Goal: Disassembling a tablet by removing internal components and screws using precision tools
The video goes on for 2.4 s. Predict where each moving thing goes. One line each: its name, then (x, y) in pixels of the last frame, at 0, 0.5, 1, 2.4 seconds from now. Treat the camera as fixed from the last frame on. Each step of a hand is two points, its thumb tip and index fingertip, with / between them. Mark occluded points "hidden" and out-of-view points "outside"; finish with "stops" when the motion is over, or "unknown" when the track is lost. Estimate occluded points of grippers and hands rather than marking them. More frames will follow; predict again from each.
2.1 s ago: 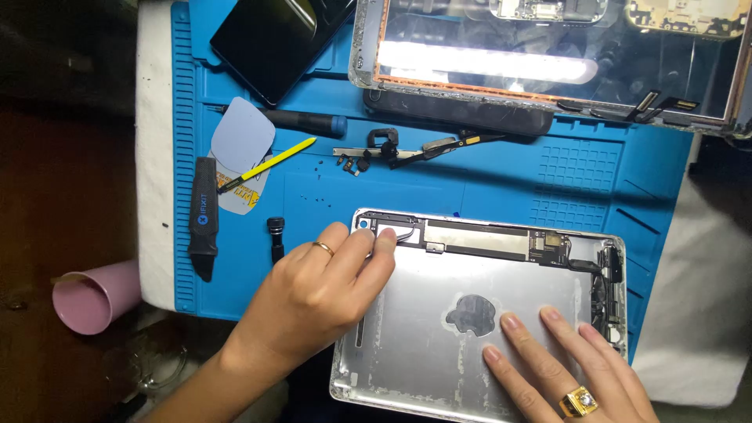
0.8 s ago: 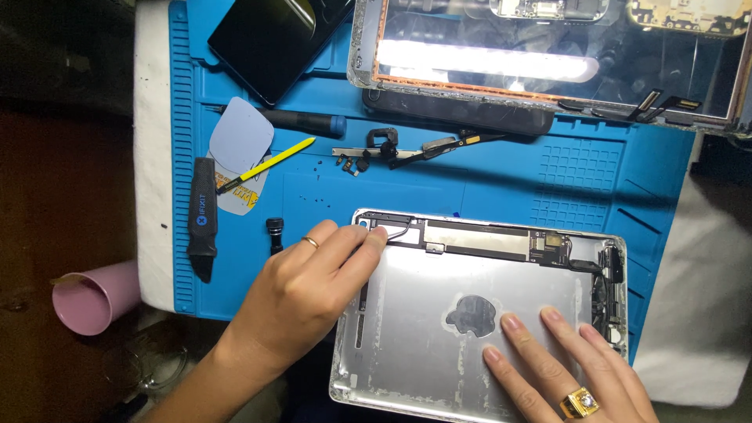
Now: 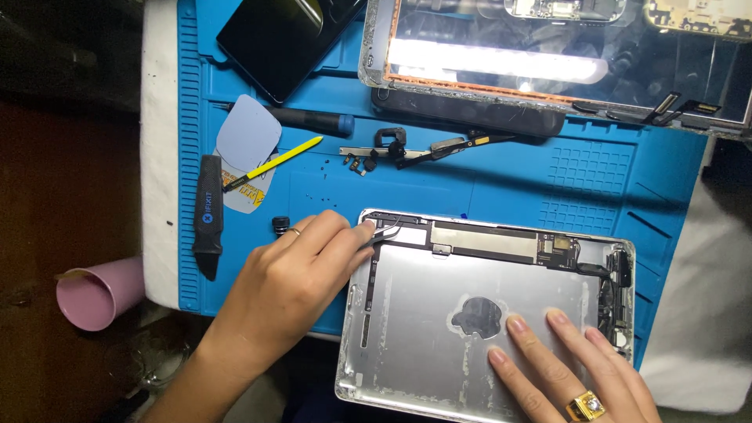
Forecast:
metal tweezers: (378, 237) (380, 240) (367, 246) (319, 243)
left hand: (368, 254)/(362, 233) (376, 244)/(368, 239) (377, 252)/(365, 243) (338, 245)/(322, 241)
right hand: (492, 418)/(489, 344) (501, 408)/(493, 344) (500, 412)/(496, 344) outside/(498, 349)

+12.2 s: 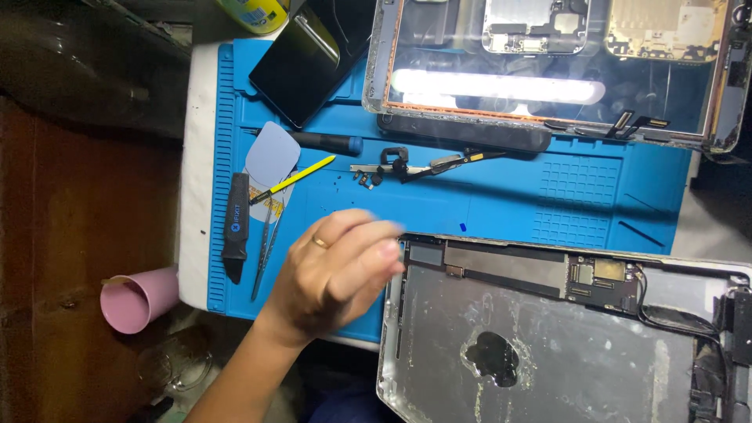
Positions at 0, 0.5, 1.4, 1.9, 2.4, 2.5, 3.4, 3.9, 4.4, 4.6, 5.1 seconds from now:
silver tablet rear housing: hidden hidden (530, 318) (505, 300) (500, 316) (502, 319) (502, 305) stops
small black precision screwdriver: hidden (368, 239) (217, 215) (265, 296) (263, 348) stops
black iFixit pry tool: (236, 227) (236, 227) (236, 227) (236, 227) (236, 227) (234, 231) (251, 245) (320, 243) (346, 255) (336, 240) (324, 240)
left hand: (397, 252)/(390, 251) (392, 248)/(373, 241) (270, 222)/(246, 203) (291, 272)/(276, 254) (258, 276)/(246, 271) (238, 269)/(222, 260) (264, 265)/(224, 247) (341, 246)/(299, 222) (368, 249)/(335, 236) (359, 243)/(318, 213) (348, 242)/(303, 216)

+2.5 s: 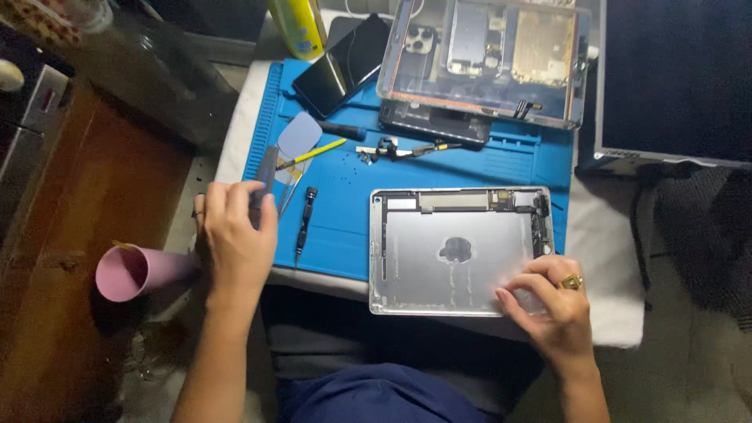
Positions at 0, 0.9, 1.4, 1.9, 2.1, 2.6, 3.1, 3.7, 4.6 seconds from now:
black iFixit pry tool: (264, 180) (282, 183) (334, 186) (353, 194) (344, 188) (336, 186) (355, 197) (358, 190) (351, 171)
left hand: (270, 199)/(260, 189) (297, 185)/(272, 168) (353, 181)/(326, 158) (371, 186)/(352, 166) (364, 185)/(339, 157) (357, 182)/(329, 156) (371, 189)/(352, 173) (373, 185)/(360, 161) (378, 178)/(364, 153)
right hand: (500, 286)/(511, 288) (500, 283)/(506, 282) (483, 303)/(505, 285) (482, 305)/(503, 283) (482, 305)/(502, 283) stops

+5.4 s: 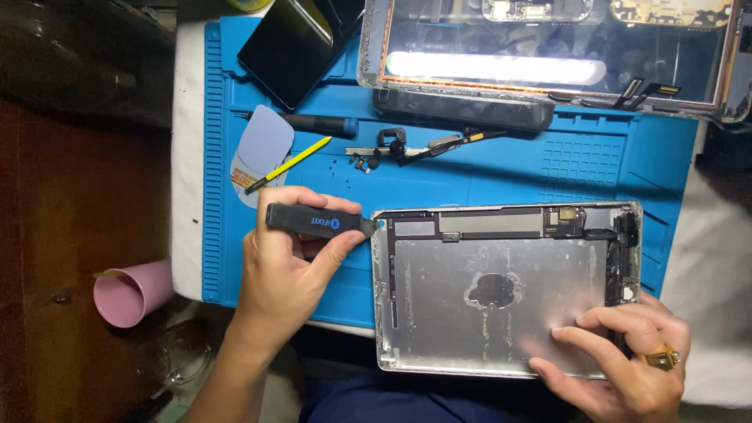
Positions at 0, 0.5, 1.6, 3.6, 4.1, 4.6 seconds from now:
silver tablet rear housing: (506, 290) (506, 290) (526, 310) hidden (543, 323) hidden
black iFixit pry tool: (317, 221) (329, 236) (302, 284) (373, 256) (371, 264) (366, 264)
left hand: (359, 236)/(320, 207) (369, 244)/(332, 218) (340, 287)/(317, 268) (362, 290)/(365, 281) (357, 283)/(366, 275) (358, 279)/(362, 279)
right hand: (531, 354)/(560, 332) (532, 355)/(562, 334) outside/(607, 391) unknown

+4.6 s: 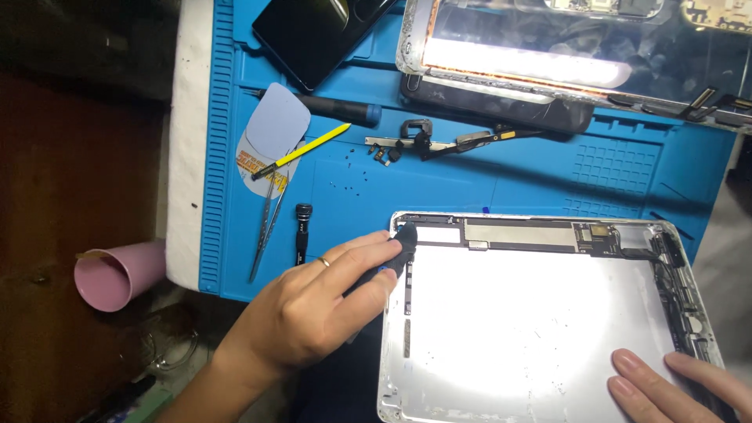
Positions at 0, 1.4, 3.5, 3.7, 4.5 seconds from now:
left hand: (382, 278)/(385, 278) (380, 279)/(386, 275) (378, 279)/(385, 266) (383, 277)/(386, 269) (396, 271)/(394, 270)

